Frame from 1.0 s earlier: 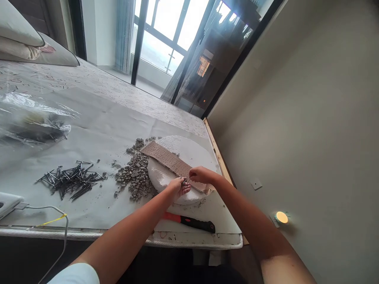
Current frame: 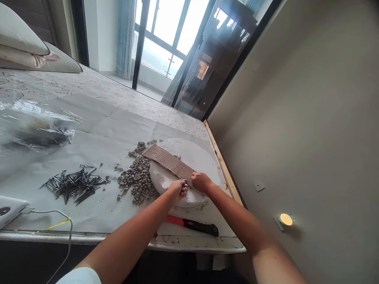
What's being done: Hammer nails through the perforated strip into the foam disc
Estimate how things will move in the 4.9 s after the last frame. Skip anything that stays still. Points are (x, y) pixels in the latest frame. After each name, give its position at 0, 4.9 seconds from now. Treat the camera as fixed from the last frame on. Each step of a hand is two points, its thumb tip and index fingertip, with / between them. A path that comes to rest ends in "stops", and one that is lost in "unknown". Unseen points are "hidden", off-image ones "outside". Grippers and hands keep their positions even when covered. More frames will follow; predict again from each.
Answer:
right hand: (195, 181)/(194, 182) (203, 193)/(200, 191)

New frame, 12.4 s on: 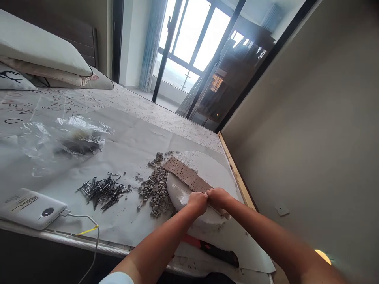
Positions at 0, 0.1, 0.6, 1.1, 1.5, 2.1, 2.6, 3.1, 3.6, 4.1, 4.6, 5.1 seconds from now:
red and black claw hammer: (201, 245) (201, 245) (201, 245) (201, 245) (201, 245) (203, 241) (210, 253) (245, 221) (234, 216) (233, 217) (231, 220) (225, 230)
small bunch of dark nails: hidden hidden hidden hidden hidden (188, 182) (176, 174) hidden hidden hidden hidden (193, 173)
left hand: (208, 201)/(207, 200) (208, 202)/(206, 201) (208, 192)/(206, 190) (209, 196)/(207, 191) (210, 196)/(208, 189) (200, 184)/(195, 181) (185, 174)/(184, 172) (206, 203)/(212, 203) (208, 204)/(214, 197) (207, 205)/(213, 198) (208, 205)/(214, 198) (200, 170)/(203, 167)
right hand: (211, 200)/(212, 199) (209, 200)/(210, 200) (208, 193)/(210, 190) unknown

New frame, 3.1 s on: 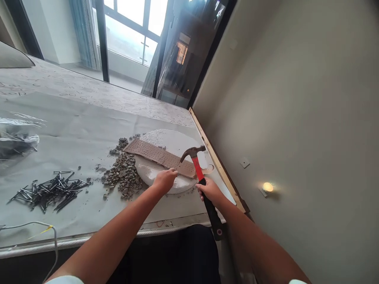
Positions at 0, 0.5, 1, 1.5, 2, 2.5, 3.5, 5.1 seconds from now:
red and black claw hammer: (202, 182) (196, 181) (196, 182) (193, 185) (185, 194) (168, 200) (170, 203) (170, 203)
small bunch of dark nails: hidden hidden hidden hidden (142, 152) hidden hidden (168, 164)
left hand: (172, 178)/(178, 176) (175, 178)/(181, 171) (174, 179)/(180, 171) (175, 179)/(181, 172) (148, 148)/(154, 145) (160, 170)/(166, 170) (169, 186)/(174, 186) (173, 155)/(169, 161)
right hand: (196, 186)/(198, 183) (191, 185)/(193, 183) (190, 185)/(193, 183) (185, 183)/(190, 183) (191, 205)/(190, 203) (172, 208)/(169, 203) (183, 172)/(180, 154) (176, 162)/(176, 165)

